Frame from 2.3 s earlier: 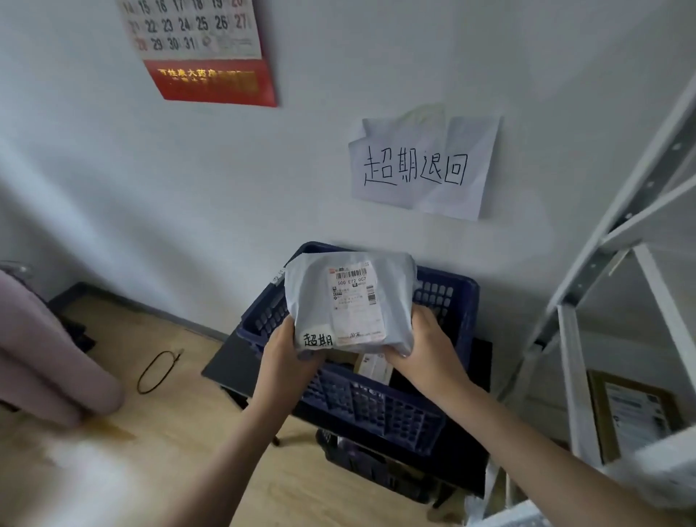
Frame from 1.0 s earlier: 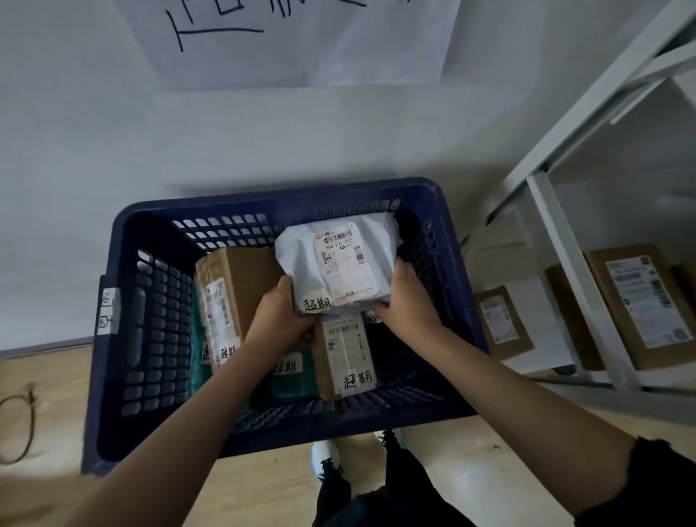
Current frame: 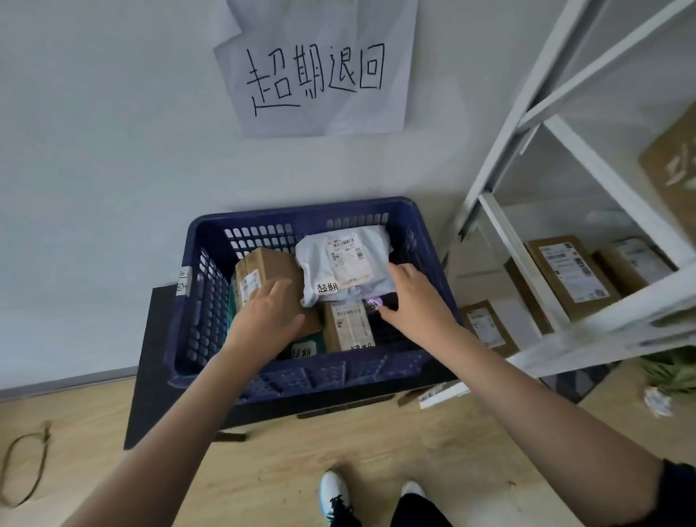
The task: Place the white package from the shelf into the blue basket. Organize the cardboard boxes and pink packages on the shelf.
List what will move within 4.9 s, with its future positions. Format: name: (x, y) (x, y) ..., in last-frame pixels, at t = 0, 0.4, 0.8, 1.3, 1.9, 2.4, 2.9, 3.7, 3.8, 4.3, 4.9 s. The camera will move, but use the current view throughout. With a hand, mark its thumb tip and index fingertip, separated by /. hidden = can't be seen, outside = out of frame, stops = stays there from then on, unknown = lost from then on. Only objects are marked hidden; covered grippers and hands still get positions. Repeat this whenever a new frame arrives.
medium cardboard box with white label: hidden (603, 330) (603, 330) (603, 330) (603, 330) (603, 330) (605, 324) (628, 325) (627, 326) (593, 335) (567, 333)
left hand: (302, 315)/(288, 281) (363, 358)/(346, 315) (613, 469)/(593, 411) outside outside (647, 367)/(626, 346) (600, 348)/(585, 326) (617, 354)/(615, 337) (615, 355)/(613, 338) (587, 360)/(578, 342) (559, 356)/(549, 344)
right hand: (380, 306)/(387, 265) (446, 349)/(455, 296) (689, 466)/(695, 411) outside outside (684, 363)/(681, 331) (613, 349)/(613, 326) (632, 350)/(644, 329) (632, 351)/(643, 329) (601, 356)/(602, 337) (580, 351)/(579, 336)

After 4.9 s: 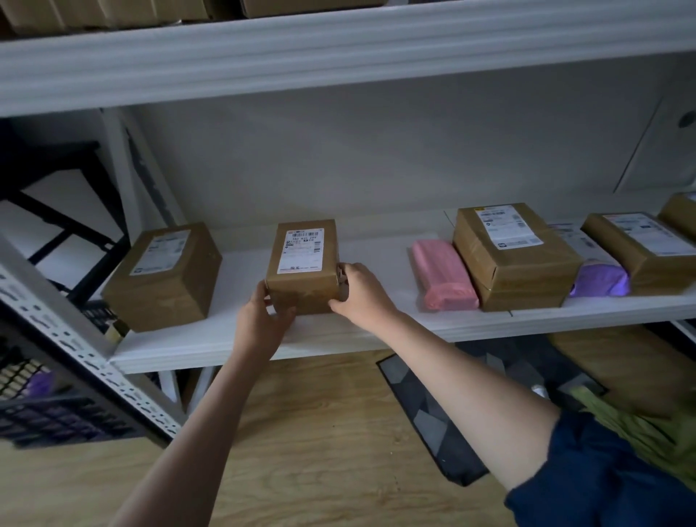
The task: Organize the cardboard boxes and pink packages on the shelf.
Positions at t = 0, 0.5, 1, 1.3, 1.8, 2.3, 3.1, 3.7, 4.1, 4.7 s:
pink plastic mailer package: (443, 275) (440, 280) (432, 281) (419, 283) (416, 279) (406, 281) (371, 289) (376, 289) (383, 257) (376, 288)
left hand: (292, 312)/(274, 288) (353, 352)/(335, 313) (434, 322)/(420, 290) (412, 334)/(401, 303) (416, 323)/(406, 295) (410, 331)/(399, 313) (375, 326)/(359, 292) (384, 325)/(370, 309) (397, 313)/(377, 288) (389, 325)/(366, 308)
right hand: (330, 302)/(335, 277) (451, 325)/(449, 306) (460, 318)/(465, 296) (441, 323)/(442, 302) (435, 317)/(446, 303) (437, 304)/(432, 276) (393, 338)/(402, 331) (388, 331)/(392, 324) (403, 316)/(411, 278) (390, 327)/(393, 315)

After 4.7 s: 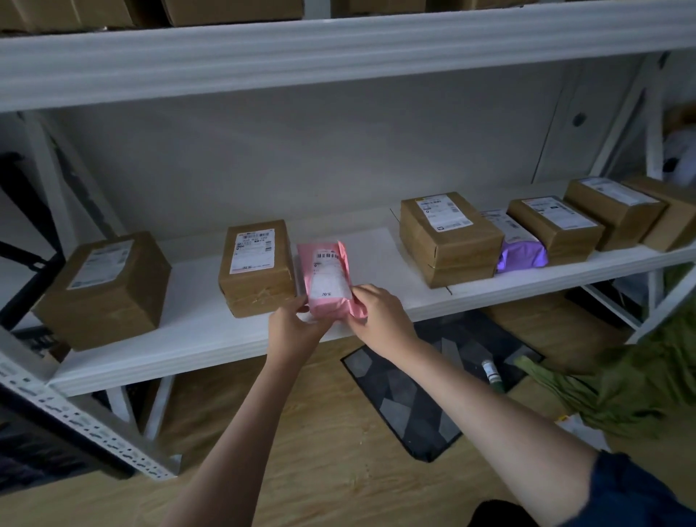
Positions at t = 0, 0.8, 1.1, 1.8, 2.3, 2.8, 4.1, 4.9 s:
pink plastic mailer package: (328, 280) (321, 268) stops
large cardboard box with white label: (449, 238) (449, 238) (449, 238) (444, 225) (430, 221) (409, 248) (396, 248) (356, 249)
left hand: (341, 311)/(320, 299) (308, 312)/(302, 310) (355, 310)/(347, 304) (433, 270)/(400, 241) (435, 260)/(405, 232) (421, 281)/(390, 258) (402, 290)/(370, 253) (374, 289)/(354, 268)
right hand: (344, 315)/(346, 304) (381, 300)/(382, 280) (453, 290)/(450, 272) (474, 252)/(488, 211) (455, 247)/(457, 222) (439, 283)/(441, 249) (422, 281)/(429, 247) (418, 282)/(421, 243)

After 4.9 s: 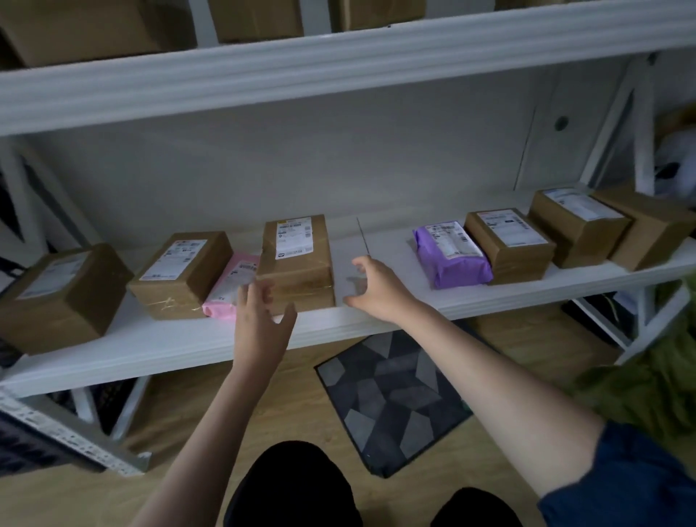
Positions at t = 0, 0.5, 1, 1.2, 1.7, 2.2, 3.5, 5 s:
purple plastic mailer package: (451, 255) (451, 255) (449, 253) (446, 248) (443, 254) (422, 248) (382, 260) (369, 256)
small cardboard box with red-marked label: (509, 244) (509, 244) (509, 244) (509, 244) (509, 244) (509, 244) (509, 244) (505, 228)
left hand: (292, 307)/(274, 286) (407, 307)/(392, 281) (408, 290)/(391, 262) (423, 278)/(405, 251) (443, 284)/(428, 263) (418, 283)/(411, 278) (389, 286)/(381, 280) (486, 262)/(472, 235)
right hand: (344, 300)/(354, 259) (465, 293)/(471, 260) (464, 286)/(469, 273) (455, 275)/(458, 260) (455, 281)/(459, 278) (440, 280)/(443, 264) (399, 287)/(403, 278) (513, 258)/(510, 239)

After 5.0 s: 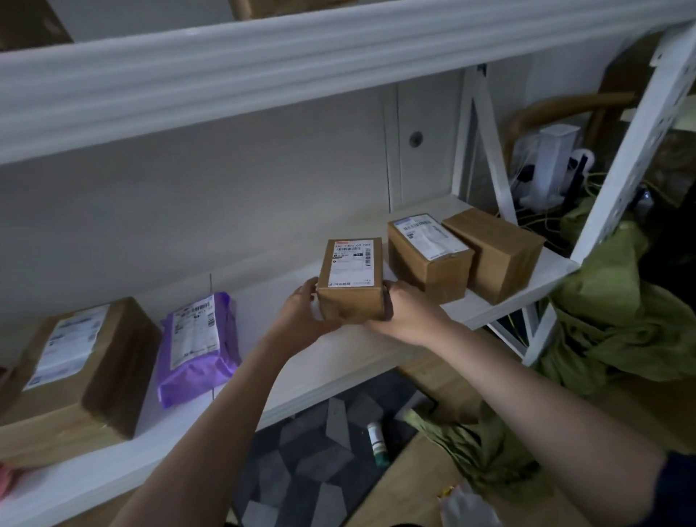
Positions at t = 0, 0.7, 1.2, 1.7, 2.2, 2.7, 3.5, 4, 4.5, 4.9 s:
small cardboard box with red-marked label: (351, 279) (308, 310) (275, 304) (268, 305) (284, 320) (271, 320) (276, 320) stops
narrow cardboard box with blue-marked label: (430, 255) (430, 255) (430, 255) (430, 255) (430, 255) (430, 255) (430, 255) (432, 258) (413, 275) (395, 289)
left hand: (341, 322)/(325, 288) (307, 365)/(285, 322) (280, 379)/(235, 324) (275, 391)/(229, 339) (282, 385)/(255, 336) (255, 382)/(216, 332) (382, 340)/(368, 307) (433, 303)/(394, 271) (427, 319)/(398, 290) (401, 334)/(375, 312)
right hand: (363, 318)/(362, 290) (323, 355)/(327, 316) (305, 364)/(307, 308) (305, 376)/(305, 313) (311, 374)/(308, 333) (298, 364)/(296, 329) (469, 309)/(474, 276) (454, 301)/(452, 271) (432, 310)/(427, 284) (419, 325)/(414, 299)

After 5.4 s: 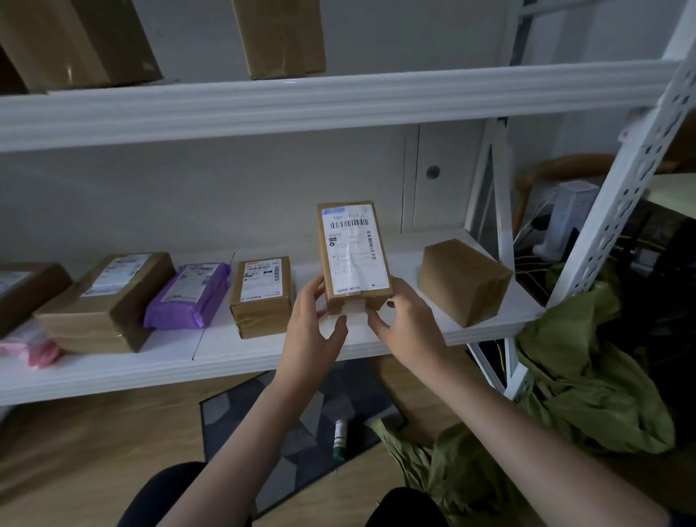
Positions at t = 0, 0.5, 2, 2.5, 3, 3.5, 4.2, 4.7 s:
narrow cardboard box with blue-marked label: (353, 254) (343, 253) (334, 289) (337, 283) stops
small taped cardboard box: (464, 280) (464, 280) (464, 280) (464, 280) (464, 280) (470, 278) (435, 275) (424, 280)
left hand: (344, 318)/(326, 274) (338, 320)/(315, 275) (354, 338)/(360, 325) (400, 306)/(405, 297) (445, 314)/(435, 294) (475, 317)/(447, 272) (431, 306)/(409, 274) (431, 315)/(401, 274)
right hand: (364, 312)/(374, 275) (357, 312)/(366, 272) (356, 330)/(350, 326) (398, 324)/(395, 315) (509, 314)/(510, 304) (494, 309)/(496, 289) (461, 305)/(464, 275) (439, 313)/(438, 282)

